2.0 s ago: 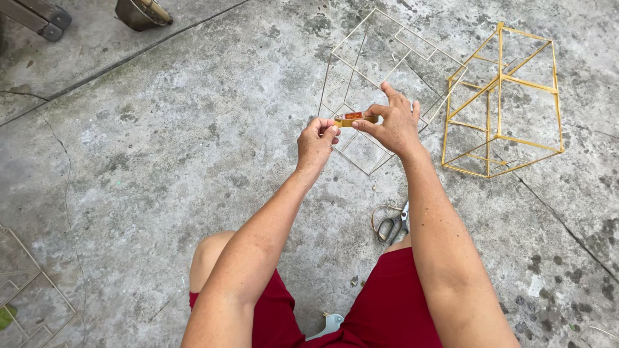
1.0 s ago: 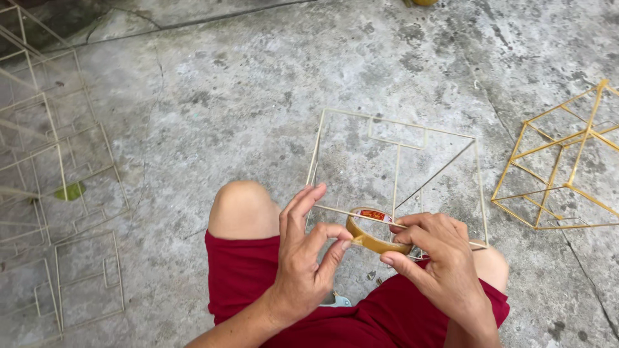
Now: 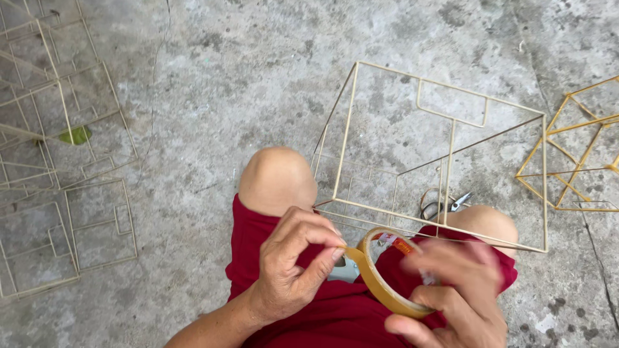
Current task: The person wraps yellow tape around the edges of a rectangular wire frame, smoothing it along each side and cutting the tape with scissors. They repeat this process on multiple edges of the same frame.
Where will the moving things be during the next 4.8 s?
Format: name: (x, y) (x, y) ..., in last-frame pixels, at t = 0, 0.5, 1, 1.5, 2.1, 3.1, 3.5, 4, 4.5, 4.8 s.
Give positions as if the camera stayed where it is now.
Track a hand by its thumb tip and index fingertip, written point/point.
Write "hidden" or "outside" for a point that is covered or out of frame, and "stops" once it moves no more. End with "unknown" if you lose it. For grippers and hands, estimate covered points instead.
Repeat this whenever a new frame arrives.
roll of yellow tape: (395, 273) (380, 250) (384, 258) (540, 324) (592, 304) (571, 272) (557, 264) (564, 266) (522, 253) (527, 271)
beige rectangular wire frame: (426, 164) (422, 172) (428, 180) (437, 177) (431, 192) (449, 187) (439, 183) (446, 184) (422, 178) (416, 175)
left hand: (342, 248)/(338, 243) (327, 208)/(329, 204) (330, 227)/(343, 223) (330, 224)/(327, 229) (318, 218)/(319, 230) (388, 243)/(395, 226) (413, 229)/(416, 237) (400, 241)/(397, 226) (530, 274)/(549, 257) (541, 276)/(548, 264)
right hand: (385, 321)/(419, 297) (387, 283)/(403, 266) (399, 292)/(412, 269) outside/(550, 337) (587, 324)/(607, 312) (456, 257)/(462, 236) (454, 248)/(453, 240) (460, 279)/(470, 250) (524, 289)/(544, 266) (515, 281)/(518, 266)

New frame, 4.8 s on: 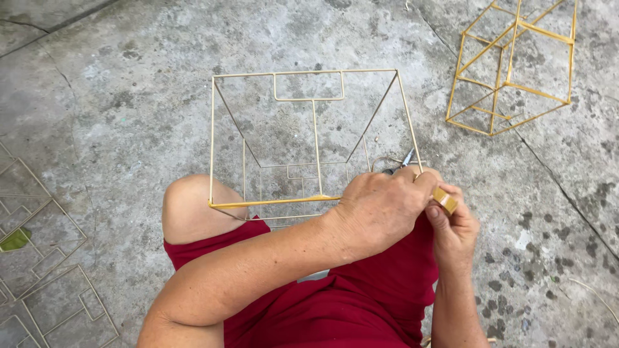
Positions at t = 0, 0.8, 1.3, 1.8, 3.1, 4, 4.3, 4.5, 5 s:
roll of yellow tape: (438, 196) (325, 206) (253, 228) (251, 221) (521, 199) (479, 179) (467, 181) (467, 182) (478, 179)
beige rectangular wire frame: (311, 150) (327, 135) (339, 170) (311, 161) (319, 166) (340, 152) stops
left hand: (420, 197)/(422, 185) (254, 208)/(250, 229) (200, 219)/(203, 235) (211, 220)/(214, 211) (180, 244)/(181, 230) (227, 223)/(223, 207) (275, 225)/(271, 209) (281, 220)/(279, 198) (281, 223)/(286, 201)
right hand: (431, 209)/(432, 195) (342, 202)/(356, 192) (278, 236)/(280, 216) (283, 243)/(286, 215) (502, 209)/(520, 202) (410, 212)/(410, 197) (330, 223)/(322, 199) (311, 215)/(301, 187) (310, 216)/(309, 201)

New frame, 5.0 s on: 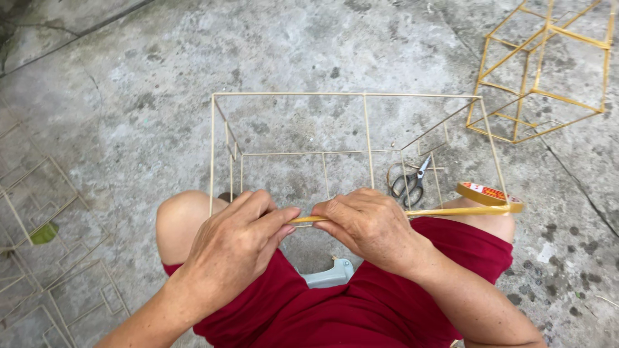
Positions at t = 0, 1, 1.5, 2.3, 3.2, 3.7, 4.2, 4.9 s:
roll of yellow tape: (489, 197) (513, 199) (521, 197) (543, 198) (505, 183) (407, 240) (381, 239) (574, 251)
beige rectangular wire frame: (348, 162) (338, 171) (351, 168) (360, 169) (355, 157) (449, 178) (411, 172) (411, 166)
left hand: (289, 233)/(293, 212) (339, 225)/(351, 197) (351, 214)/(358, 200) (421, 220)/(451, 193) (523, 192)/(530, 186) (328, 224)/(332, 231) (304, 217)/(308, 223) (315, 225)/(315, 223)
right hand: (318, 227)/(316, 212) (376, 221)/(375, 207) (388, 216)/(388, 195) (456, 218)/(480, 185) (500, 205)/(506, 189) (436, 265)/(456, 251) (407, 266)/(419, 245) outside/(578, 248)

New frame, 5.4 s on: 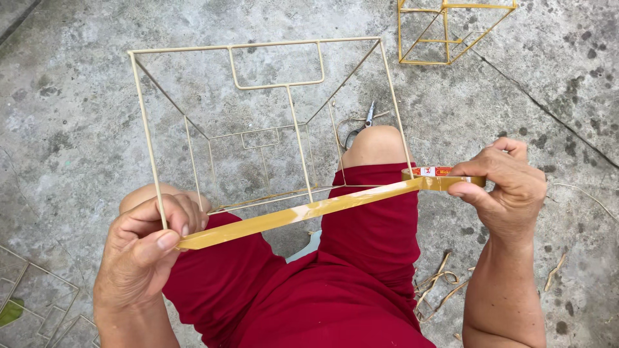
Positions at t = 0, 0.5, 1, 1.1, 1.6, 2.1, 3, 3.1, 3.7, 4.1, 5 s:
roll of yellow tape: (443, 178) (386, 167) (391, 182) (379, 178) (389, 178) (396, 178) (379, 184) (384, 182) (382, 162) (425, 178) (188, 215)
beige rectangular wire frame: (271, 145) (267, 139) (255, 135) (254, 135) (258, 129) (260, 128) (259, 140) (260, 137) (274, 126) (278, 128) (247, 140)
left hand: (171, 239)/(178, 243) (174, 230)/(140, 214) (205, 239)/(193, 223) (232, 235)/(225, 215) (261, 232)/(274, 192) (282, 216)/(283, 195) (224, 255)/(257, 210) (221, 251)/(253, 204) (315, 227)/(332, 180) (396, 190)/(395, 178) (107, 230)/(117, 250)
right hand: (443, 187)/(456, 177) (419, 188)/(428, 167) (315, 209)/(316, 194) (315, 210)/(314, 194) (313, 207)/(313, 189) (313, 208)/(316, 191) (331, 218)/(318, 201) (338, 209)/(322, 193) (394, 192)/(409, 152) (408, 183)/(404, 170) (245, 216)/(228, 192)

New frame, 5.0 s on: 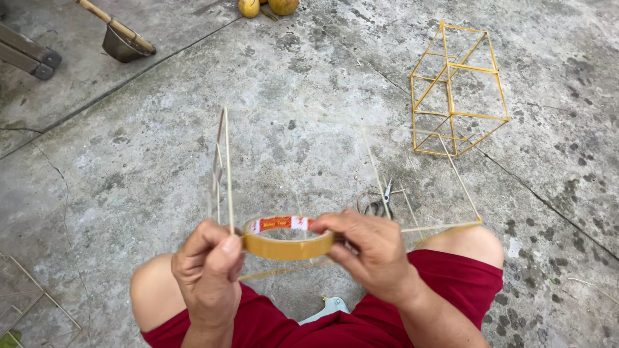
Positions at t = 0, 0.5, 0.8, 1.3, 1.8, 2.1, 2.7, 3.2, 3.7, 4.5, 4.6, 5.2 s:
roll of yellow tape: (286, 238) (230, 270) (226, 256) (267, 240) (435, 239) (480, 225) (459, 218) (428, 206) (408, 204) (430, 204) (433, 206) (439, 203)
beige rectangular wire frame: (339, 189) (307, 211) (296, 202) (278, 203) (293, 210) (292, 217) (296, 212) (300, 201) (297, 196) (302, 205) (302, 208) (296, 210)
left hand: (230, 240)/(230, 258) (185, 277)/(189, 287) (194, 267)/(182, 266) (207, 270)/(182, 269) (185, 285)/(183, 280) (174, 295)/(173, 288) (171, 301)/(168, 294) (205, 283)/(191, 275) (212, 276)/(200, 269) (284, 277)/(296, 244) (323, 270)/(337, 240) (384, 244)/(381, 214)
right hand: (326, 245)/(321, 223) (257, 275)/(258, 256) (258, 266)/(254, 245) (290, 237)/(278, 227) (472, 255)/(452, 233) (494, 239)/(492, 225) (448, 234)/(449, 219) (397, 231)/(393, 216) (285, 262)/(266, 250) (354, 249)/(347, 239) (354, 247)/(349, 238) (398, 233)/(389, 214)

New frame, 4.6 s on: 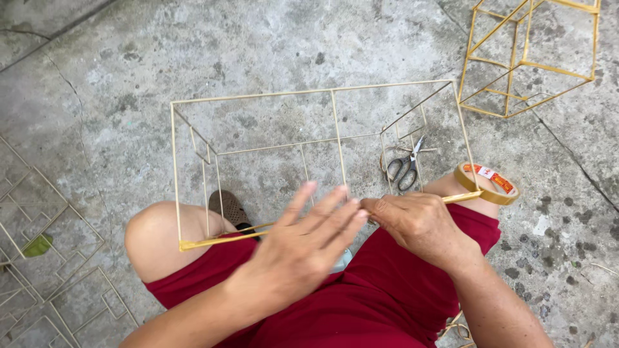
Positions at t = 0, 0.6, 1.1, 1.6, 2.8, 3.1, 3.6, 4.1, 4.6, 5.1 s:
roll of yellow tape: (486, 183) (492, 179) (475, 172) (498, 190) (369, 282) (507, 243) (469, 207) (396, 237) (427, 196) (411, 197)
beige rectangular wire frame: (321, 162) (314, 165) (303, 163) (319, 151) (320, 181) (321, 176) (333, 182) (333, 188) (338, 193) (345, 186)
left hand: (337, 241)/(360, 211) (414, 219)/(418, 184) (457, 191)/(463, 180) (494, 212)/(479, 195) (289, 259)/(296, 242) (280, 251)/(276, 243) (287, 247)/(285, 243) (269, 242)/(291, 234) (309, 238)/(297, 235) (414, 236)/(416, 202)
right hand: (376, 215)/(372, 205) (430, 206)/(425, 183) (480, 194)/(484, 170) (505, 198)/(512, 188) outside/(397, 312) (494, 291)/(516, 267) (461, 231)/(479, 217) (430, 226)/(401, 210) (384, 232)/(387, 222) (427, 222)/(450, 175)

